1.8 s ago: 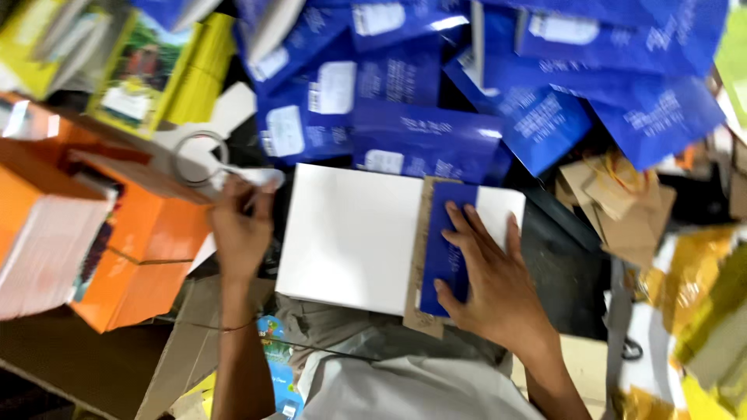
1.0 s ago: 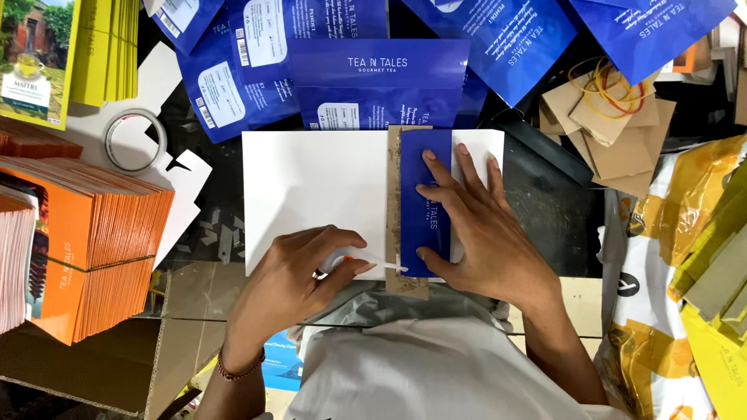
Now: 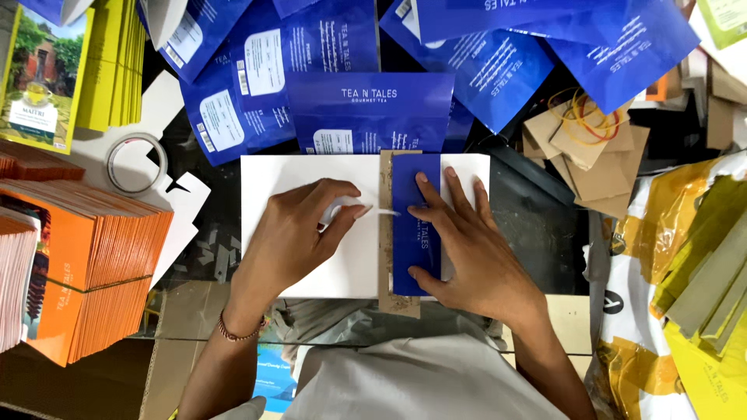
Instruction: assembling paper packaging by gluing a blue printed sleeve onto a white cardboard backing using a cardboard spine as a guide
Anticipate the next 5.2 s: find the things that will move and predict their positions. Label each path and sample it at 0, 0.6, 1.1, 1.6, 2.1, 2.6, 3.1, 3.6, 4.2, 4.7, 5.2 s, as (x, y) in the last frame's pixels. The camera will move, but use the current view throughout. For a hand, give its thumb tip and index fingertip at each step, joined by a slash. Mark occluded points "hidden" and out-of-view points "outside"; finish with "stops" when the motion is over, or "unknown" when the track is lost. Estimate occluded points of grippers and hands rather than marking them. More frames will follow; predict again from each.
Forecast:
small white glue bottle: (342, 208) (338, 155) (167, 171) (204, 165) (207, 180) (211, 180) stops
blue printed sleeve with white inside: (364, 229) (360, 226) (348, 228) (347, 227) (351, 227) (348, 227) (344, 228) (343, 225) (403, 226) (388, 224) (390, 224)
left hand: (360, 211)/(354, 194) (351, 155)/(346, 138) (180, 177)/(152, 148) (213, 170)/(203, 146) (229, 177)/(216, 172) (231, 180)/(211, 169) (212, 194)/(170, 174) (239, 231)/(233, 219) (400, 239)/(401, 182) (387, 232)/(390, 183) (388, 232)/(397, 187)
right hand: (410, 271)/(409, 217) (412, 272)/(410, 217) (408, 269)/(406, 214) (411, 269)/(405, 213) (412, 271)/(410, 217) (413, 270)/(407, 213) (410, 270)/(405, 214) (409, 271)/(409, 215) (410, 271)/(412, 190) (416, 272)/(414, 220) (415, 272)/(413, 220)

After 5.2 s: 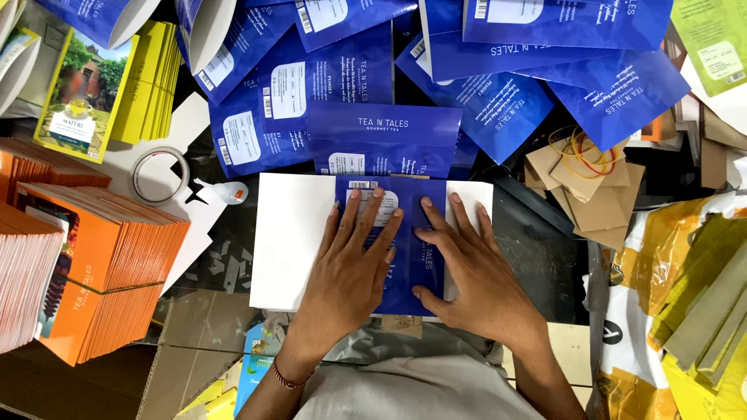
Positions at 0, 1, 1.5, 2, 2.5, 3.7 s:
left hand: (391, 251)/(402, 209) (390, 279)/(408, 238) (388, 317)/(408, 285) (401, 313)/(412, 281) (403, 242)/(417, 203) (397, 352)/(411, 324)

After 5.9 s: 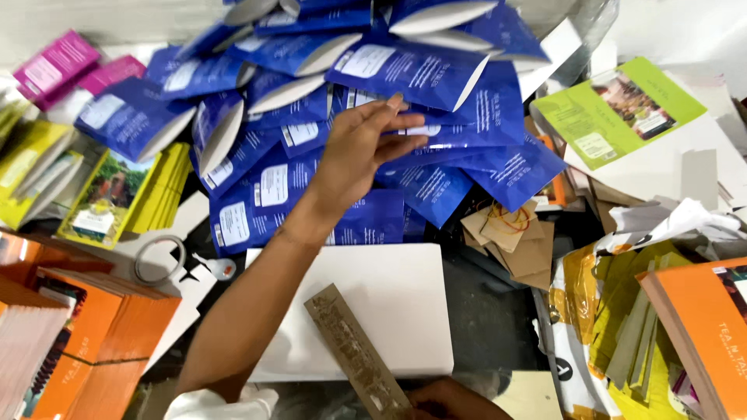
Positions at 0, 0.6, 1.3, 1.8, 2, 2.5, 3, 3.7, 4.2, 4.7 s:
blue printed sleeve with white inside: (364, 306) (364, 306) (364, 306) (331, 298) (319, 293) (307, 295) stops
brown cardboard guide strip: (358, 356) (365, 309) (375, 307) (374, 309) (372, 309) (361, 301) (359, 307) stops
left hand: (399, 104)/(411, 109) (363, 325)/(360, 288) (373, 323)/(372, 280) (369, 324)/(371, 281) (366, 323)/(370, 282) (363, 323)/(364, 276) (357, 326)/(358, 284) (354, 323)/(346, 284) stops
right hand: (407, 414)/(404, 407) (395, 403)/outside (412, 333)/(444, 283) (436, 317)/(442, 284) (430, 317)/(422, 277) (376, 316)/(369, 274) stops

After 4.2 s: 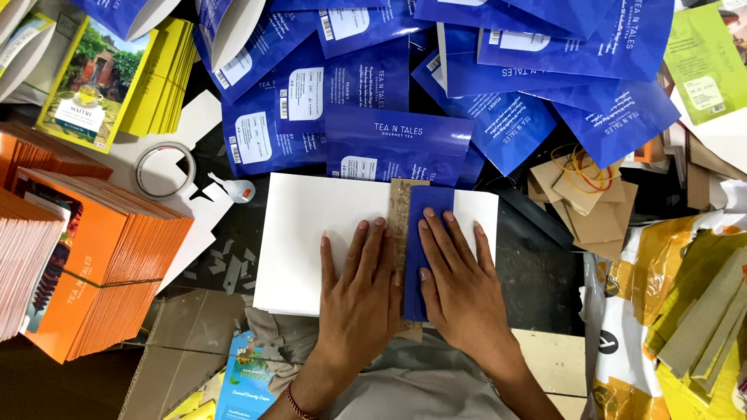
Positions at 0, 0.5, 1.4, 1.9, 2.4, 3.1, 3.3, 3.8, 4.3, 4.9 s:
blue printed sleeve with white inside: (358, 245) (359, 245) (350, 249) (345, 251) stops
left hand: (397, 274)/(391, 229) (391, 273)/(385, 230) (243, 240)/(254, 238) (211, 219)/(220, 206) (230, 233)/(238, 223) (237, 241)/(243, 234) (237, 242)/(241, 231) (242, 244)/(246, 234) (244, 247)/(247, 238) (239, 250)/(252, 241)

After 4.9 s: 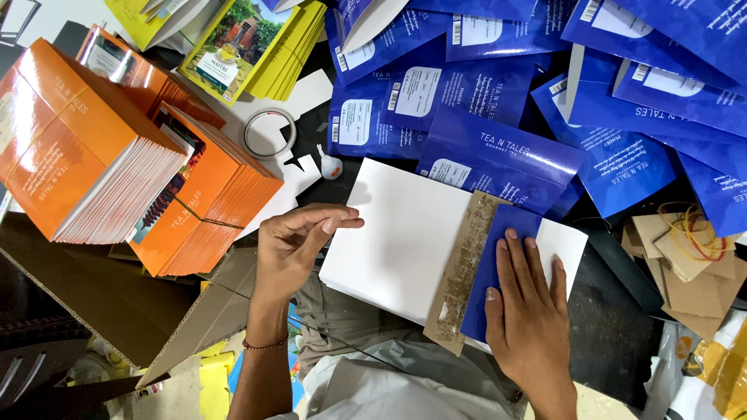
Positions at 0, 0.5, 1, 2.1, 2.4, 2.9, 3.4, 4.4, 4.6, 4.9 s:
left hand: (334, 221)/(347, 216) (335, 222)/(346, 220) (338, 225)/(345, 224) (337, 229)/(343, 227) (339, 232)/(344, 229) (336, 231)/(348, 227) (337, 232)/(347, 232) (342, 240)/(346, 238) stops

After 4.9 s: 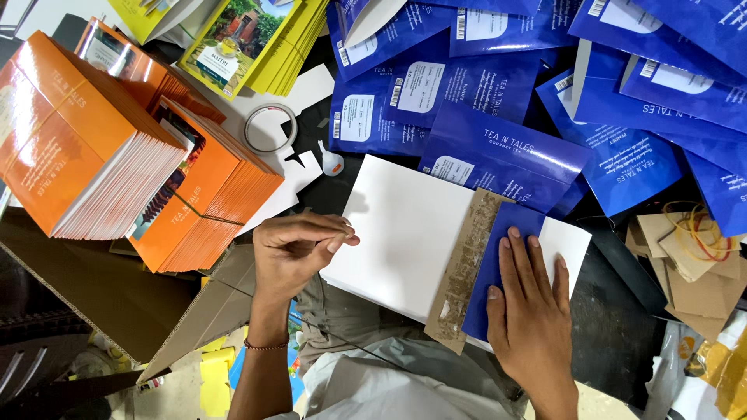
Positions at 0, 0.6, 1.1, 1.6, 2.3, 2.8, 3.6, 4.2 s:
left hand: (346, 239)/(346, 235) (347, 245)/(344, 234) (330, 233)/(342, 234) (338, 238)/(337, 241) (334, 240)/(337, 232) (337, 225)/(334, 223) (326, 228)/(333, 214) (310, 193)/(306, 190)

